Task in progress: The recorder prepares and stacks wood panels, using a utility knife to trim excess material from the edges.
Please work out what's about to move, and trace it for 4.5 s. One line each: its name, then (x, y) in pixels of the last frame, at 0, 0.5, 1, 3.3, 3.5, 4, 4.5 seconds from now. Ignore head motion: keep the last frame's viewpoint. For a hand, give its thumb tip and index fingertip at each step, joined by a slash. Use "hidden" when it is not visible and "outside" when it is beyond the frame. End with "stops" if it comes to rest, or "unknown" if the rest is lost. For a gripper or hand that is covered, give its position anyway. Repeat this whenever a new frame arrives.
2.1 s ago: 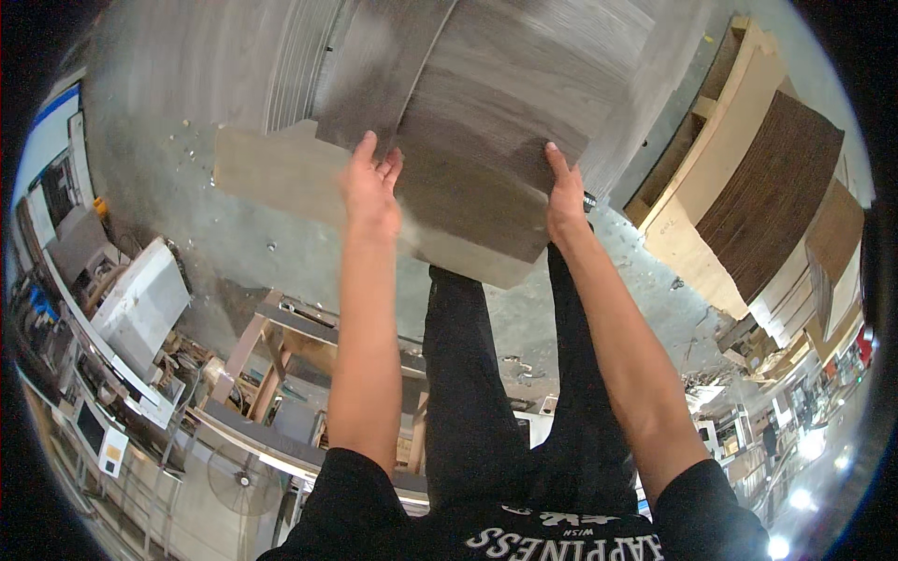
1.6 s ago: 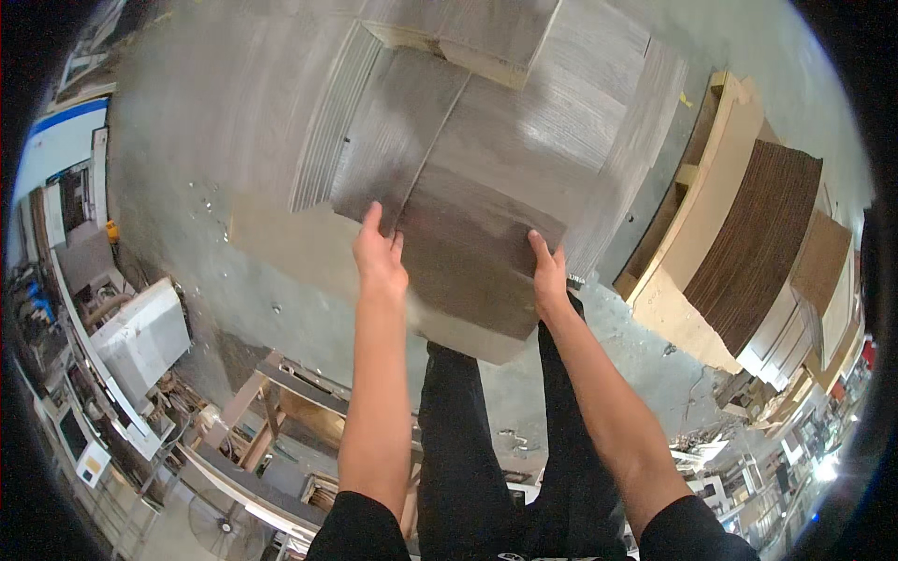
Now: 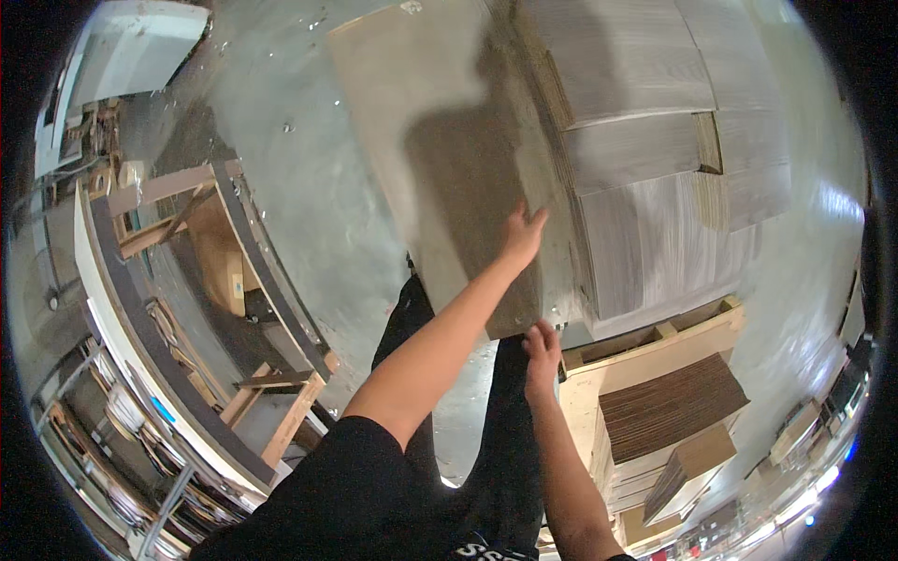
left hand: (545, 211)/(532, 201) (369, 335)/(375, 337) (321, 323)/(337, 324) (238, 297)/(259, 293) (233, 297)/(255, 291) (217, 342)/(231, 339) (148, 369)/(155, 365)
right hand: (538, 329)/(541, 321) (566, 387)/(571, 378) (593, 444)/(606, 432) (467, 325)/(479, 316) (440, 295)/(452, 290) (213, 142)/(230, 141) (218, 140)/(226, 143)

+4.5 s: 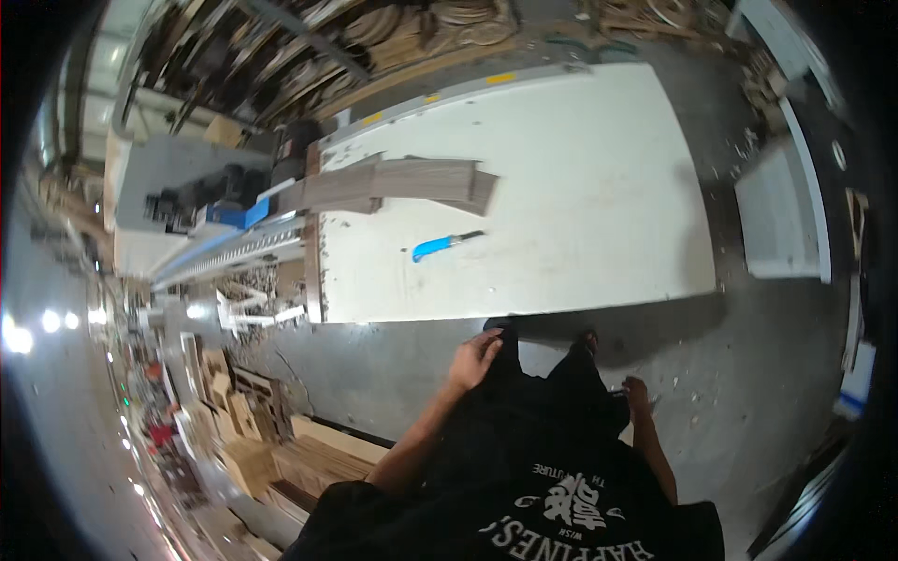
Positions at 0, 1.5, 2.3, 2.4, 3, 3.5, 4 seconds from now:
blue utility knife: (441, 244) (441, 244) (441, 244) (442, 244) (348, 262) stops
stack of narrow grey wood panels: (432, 184) (487, 298) (520, 280) (515, 292) (482, 277) stops
left hand: (499, 343)/(498, 331) (496, 333)/(519, 287) (479, 305)/(495, 289) (471, 272)/(474, 244) (364, 233)/(352, 201) (359, 201)/(366, 168) (464, 255)/(468, 243)
right hand: (627, 381)/(624, 376) (509, 305)/(525, 290) (573, 314)/(581, 297) (553, 317)/(559, 299) (501, 290)/(503, 275) (496, 290)/(498, 271) (487, 287)/(480, 244)

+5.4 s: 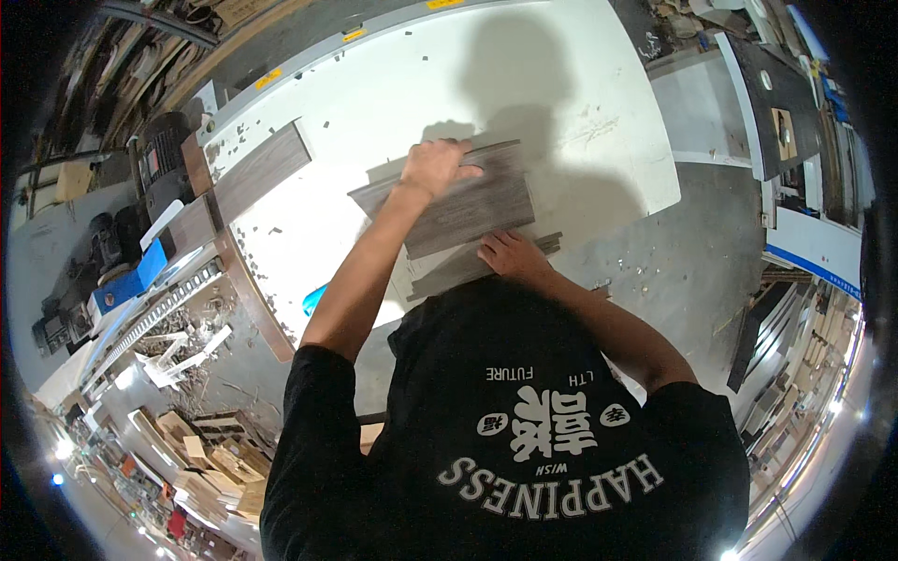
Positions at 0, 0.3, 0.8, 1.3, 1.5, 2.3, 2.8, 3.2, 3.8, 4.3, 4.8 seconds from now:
stack of narrow grey wood panels: (484, 264) (483, 252) (477, 245) (486, 253) (485, 252) (480, 253) (487, 248) (473, 242) (484, 244) (479, 239) (492, 233)
narrow grey wood panel: (261, 171) (261, 171) (261, 171) (261, 171) (261, 171) (319, 161) hidden hidden hidden hidden hidden
left hand: (482, 177)/(462, 148) (506, 222)/(497, 203) (457, 220)/(433, 179) (274, 221)/(251, 171) (210, 240)/(190, 195) (315, 180)/(299, 160) (456, 257)/(453, 234) (413, 272)/(401, 242) (388, 281)/(395, 243) (449, 278)/(394, 260) (479, 267)/(465, 217)
right hand: (490, 264)/(486, 249) (494, 260)/(488, 245) (492, 259)/(481, 242) (502, 256)/(487, 233) (496, 252)/(482, 227) (494, 263)/(471, 236) (488, 264)/(473, 224) (522, 254)/(518, 195) (540, 236)/(537, 190) (527, 217)/(525, 192) (539, 256)/(543, 189)

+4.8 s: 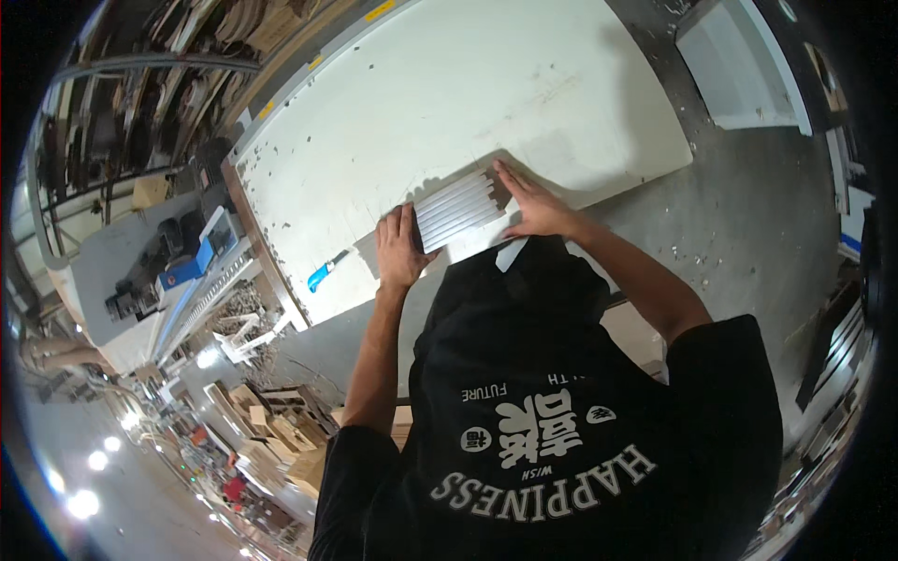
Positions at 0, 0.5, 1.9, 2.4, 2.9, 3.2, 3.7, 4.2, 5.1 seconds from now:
stack of narrow grey wood panels: (442, 216) (436, 214) (430, 287) (422, 261) (419, 265) (424, 265) (433, 260) (421, 294) (404, 304)
left hand: (437, 250)/(409, 203) (433, 249)/(404, 200) (456, 266)/(411, 281) (461, 265)/(424, 278) (453, 265)/(441, 264) (457, 261)/(444, 262) (473, 265)/(447, 273) (444, 270)/(420, 276) (343, 281)/(342, 278)
right hand: (501, 237)/(496, 166) (479, 231)/(472, 179) (422, 309)/(367, 306) (460, 256)/(384, 230) (458, 260)/(402, 237) (459, 258)/(405, 234) (459, 247)/(395, 232) (443, 312)/(348, 319) (423, 295)/(365, 304)

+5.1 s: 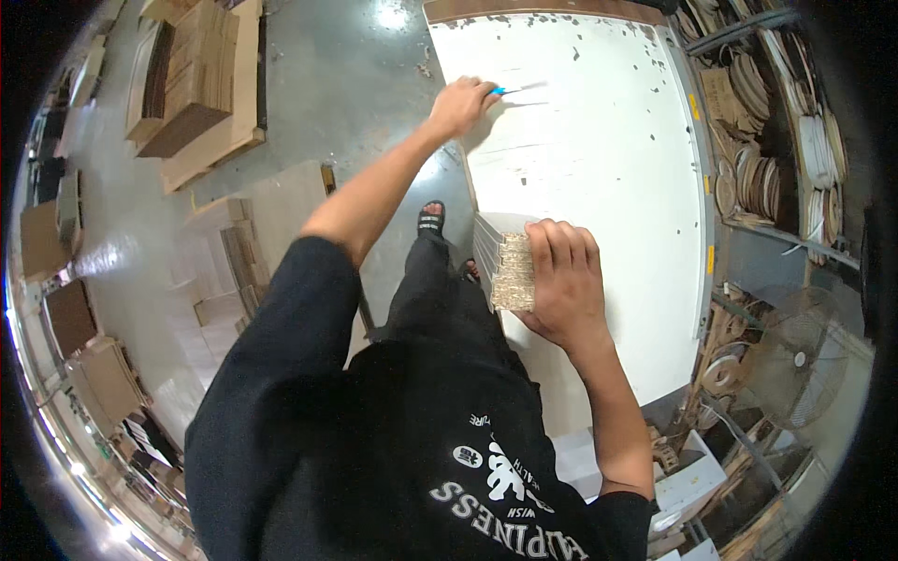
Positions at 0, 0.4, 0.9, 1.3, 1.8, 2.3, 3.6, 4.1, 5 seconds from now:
blue utility knife: (497, 93) (430, 200) (475, 225) (486, 199) (472, 232) (490, 214) (474, 304) (468, 280) (467, 250)
stack of narrow grey wood panels: (519, 271) (517, 260) (506, 255) (510, 261) (512, 255) (513, 246) (517, 252) stops
left hand: (493, 99)/(492, 95) (408, 176)/(434, 180) (469, 198)/(478, 188) (487, 206)/(472, 201) (468, 209)/(472, 194) (495, 229)/(474, 226) (466, 327)/(466, 288) (459, 303)/(461, 265) (464, 269)/(467, 230)
right hand: (517, 286)/(534, 224) (515, 284)/(536, 221) (508, 276)/(529, 220) (525, 261)/(531, 220) (508, 278)/(531, 223) (512, 269)/(530, 214) (509, 274)/(539, 203) (506, 279)/(530, 210) (506, 275)/(525, 205)

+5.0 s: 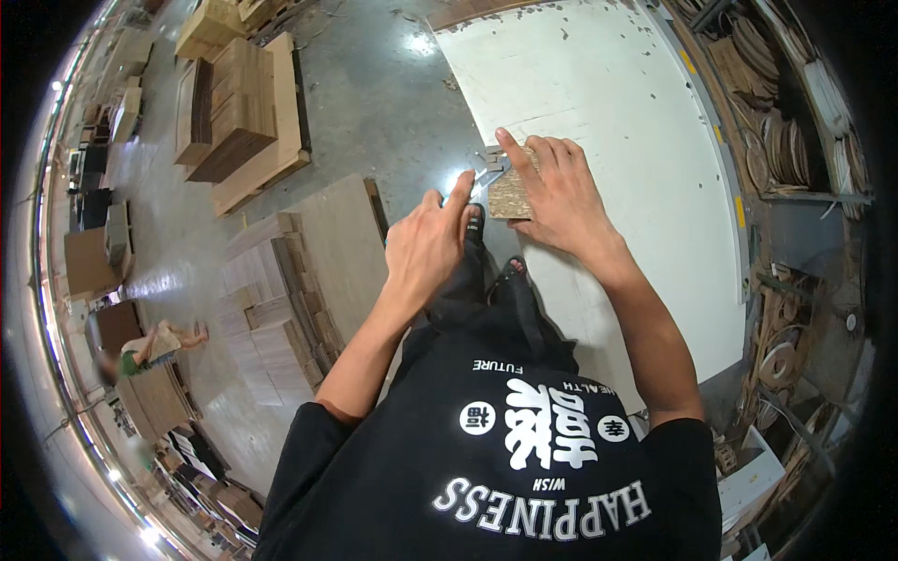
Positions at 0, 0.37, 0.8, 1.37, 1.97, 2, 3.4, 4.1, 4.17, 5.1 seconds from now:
blue utility knife: (470, 191) (449, 169) (453, 141) (563, 91) stops
stack of narrow grey wood panels: (514, 185) (514, 191) (513, 184) (537, 204) (558, 224) (557, 227) (605, 264) (585, 298) (586, 299) (604, 295)
left hand: (468, 207)/(467, 172) (445, 190)/(439, 159) (458, 166)/(454, 148) (533, 169)/(537, 131) (520, 242)/(527, 184) (519, 241)/(525, 185) (620, 235)/(584, 248) (612, 255)/(619, 260) (611, 255)/(617, 263) (622, 247)/(628, 270)
right hand: (513, 216)/(503, 131) (516, 223)/(503, 139) (518, 216)/(504, 137) (550, 236)/(535, 161) (565, 243)/(601, 174) (559, 241)/(593, 177) (643, 302)/(608, 266) (617, 311)/(611, 279) (615, 307)/(610, 278) (631, 339)/(640, 306)

